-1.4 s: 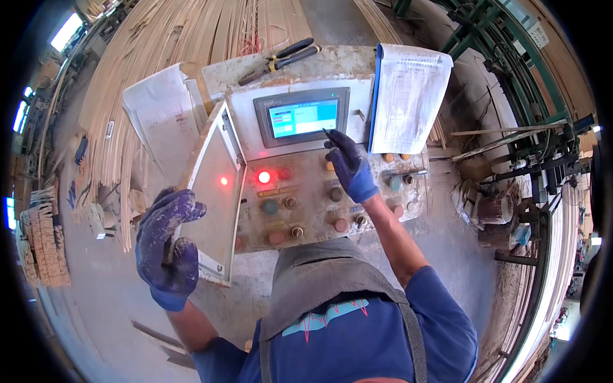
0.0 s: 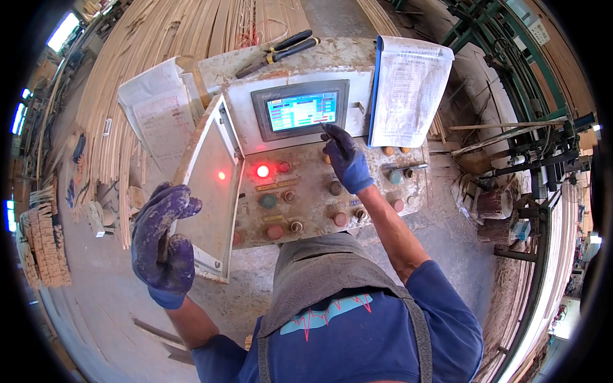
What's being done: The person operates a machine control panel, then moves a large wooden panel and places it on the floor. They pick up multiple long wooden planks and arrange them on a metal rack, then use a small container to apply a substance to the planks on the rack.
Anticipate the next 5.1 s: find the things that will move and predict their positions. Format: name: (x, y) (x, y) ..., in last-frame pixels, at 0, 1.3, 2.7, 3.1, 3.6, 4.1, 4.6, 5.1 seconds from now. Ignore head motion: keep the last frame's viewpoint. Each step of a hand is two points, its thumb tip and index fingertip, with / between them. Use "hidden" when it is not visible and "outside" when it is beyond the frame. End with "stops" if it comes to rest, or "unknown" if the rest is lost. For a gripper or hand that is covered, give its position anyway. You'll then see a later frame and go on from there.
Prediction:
white metal screen cover door: (208, 191) (202, 192) (196, 190) (196, 192) (201, 190) (203, 188) (202, 188) (193, 190)
small dark stylus: (324, 128) (320, 116) (305, 121) (297, 120) (305, 127) (322, 127) (314, 121) (281, 108)
right hand: (333, 145)/(330, 128) (327, 136)/(327, 119) (313, 141)/(311, 121) (307, 141)/(305, 120) (313, 147)/(313, 128) (327, 147)/(328, 128) (322, 144)/(322, 124) (291, 130)/(288, 109)

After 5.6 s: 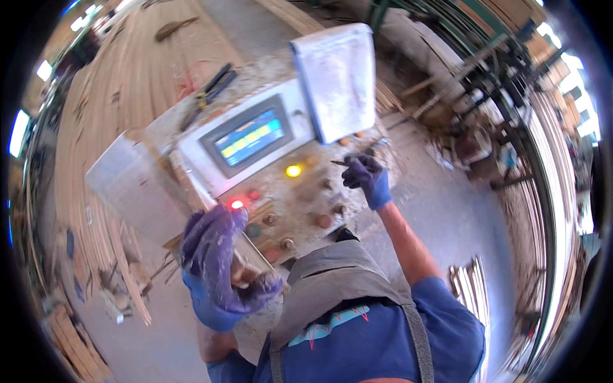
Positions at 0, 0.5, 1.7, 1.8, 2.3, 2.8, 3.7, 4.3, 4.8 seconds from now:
white metal screen cover door: (213, 215) (327, 113) hidden hidden hidden hidden hidden hidden hidden
short pale wooden strip: hidden hidden hidden hidden (517, 113) (517, 113) (514, 114) (529, 116) (534, 121)
large panel of glued wood planks: (538, 206) (538, 206) (538, 206) (538, 206) (538, 206) (538, 206) (538, 206) (538, 206) (539, 159)
left hand: (276, 265)/(236, 216) (323, 119)/(307, 89) (461, 168)/(459, 171) (461, 172)/(461, 176) (480, 179)/(478, 182) (496, 186)/(496, 188) (513, 222)/(513, 223) (512, 153)/(510, 155) (537, 78)/(538, 71)
right hand: (353, 160)/(347, 161) (424, 166)/(416, 163) (485, 256)/(482, 257) (500, 239)/(497, 240) (525, 177)/(523, 177) (535, 141)/(533, 135) (512, 104)/(511, 101) (528, 129)/(527, 126) (542, 168)/(543, 169)

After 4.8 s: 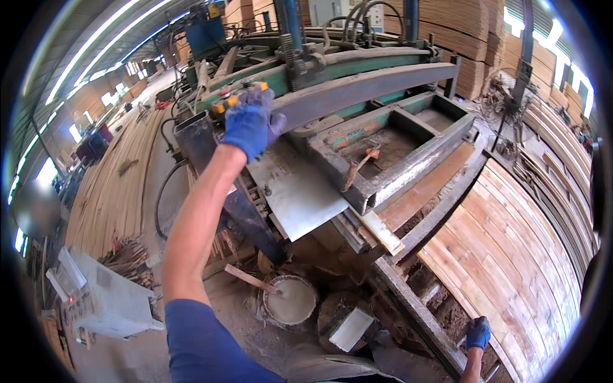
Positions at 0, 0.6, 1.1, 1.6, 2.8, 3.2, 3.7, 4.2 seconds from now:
large panel of glued wood planks: (508, 263) (512, 277) (512, 276) (518, 257) (518, 257) hidden hidden hidden
left hand: (279, 118)/(268, 95) (265, 102)/(255, 78) (288, 382)/(285, 376) outside (114, 318)/(117, 320) (104, 256)/(104, 257) (113, 212)/(114, 214) (119, 171)/(119, 173)
right hand: (473, 322)/(477, 323) (463, 304)/(467, 305) (447, 282)/(450, 281) outside (133, 279)/(139, 279) (158, 235)/(162, 236) (138, 184)/(139, 187) (145, 150)/(145, 152)

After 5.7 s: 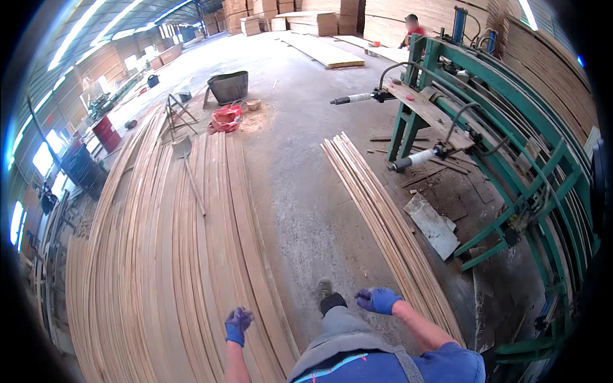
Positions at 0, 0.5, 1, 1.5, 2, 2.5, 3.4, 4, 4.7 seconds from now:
left hand: (245, 321)/(250, 320) (255, 260)/(257, 264) (237, 128)/(238, 130) (263, 124)/(262, 127) (285, 70)/(285, 72) (303, 69)/(303, 72) (342, 47)/(345, 50) (348, 49)/(351, 51) (356, 55)/(359, 55)
right hand: (356, 302)/(356, 297) (292, 136)/(293, 137) (296, 91)/(298, 94) (312, 83)/(313, 86) (335, 98)/(337, 100) (347, 76)/(346, 78) (386, 66)/(387, 71) (360, 57)/(360, 59) (384, 66)/(384, 71)

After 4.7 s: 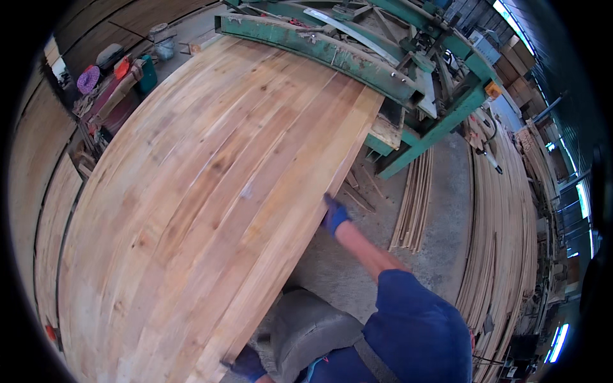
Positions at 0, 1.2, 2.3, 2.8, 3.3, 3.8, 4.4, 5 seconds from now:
large laminated wooden panel: (187, 225) (130, 368) (143, 346) (172, 340) (174, 334) (175, 329) (178, 330) (188, 324)
left hand: (242, 343)/(226, 338) (209, 377)/(209, 368) outside/(198, 378) outside (229, 382)/(220, 382) (228, 376)/(221, 374) (232, 372)/(225, 371) (233, 369)/(228, 369)
right hand: (330, 195)/(325, 197) (293, 252)/(291, 256) (249, 307)/(249, 304) (247, 346)/(246, 348) (280, 325)/(283, 331) (260, 320)/(262, 322) (256, 318)/(257, 321) (259, 323)/(259, 325)

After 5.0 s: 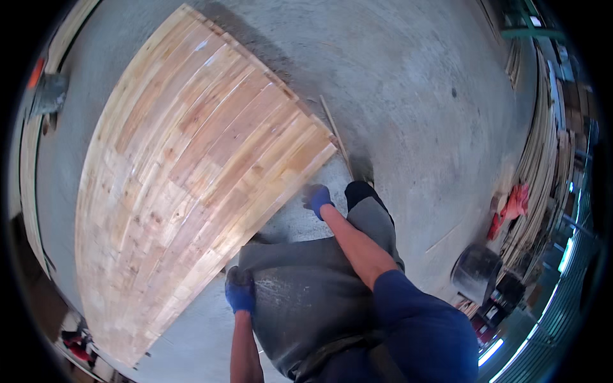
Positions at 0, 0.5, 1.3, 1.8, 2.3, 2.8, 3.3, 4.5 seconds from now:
left hand: (248, 272)/(236, 270) (458, 223)/(449, 217) (468, 90)/(464, 98) (524, 88)/(518, 93) (535, 111)/(531, 115) (547, 96)/(543, 97) (544, 109)/(542, 110) (564, 95)/(563, 94)
right hand: (304, 184)/(302, 187) (455, 248)/(449, 238) (501, 204)/(495, 203) (514, 190)/(510, 189) (529, 178)/(527, 176) (572, 165)/(572, 162) (570, 141)/(569, 139) (554, 108)/(552, 108)

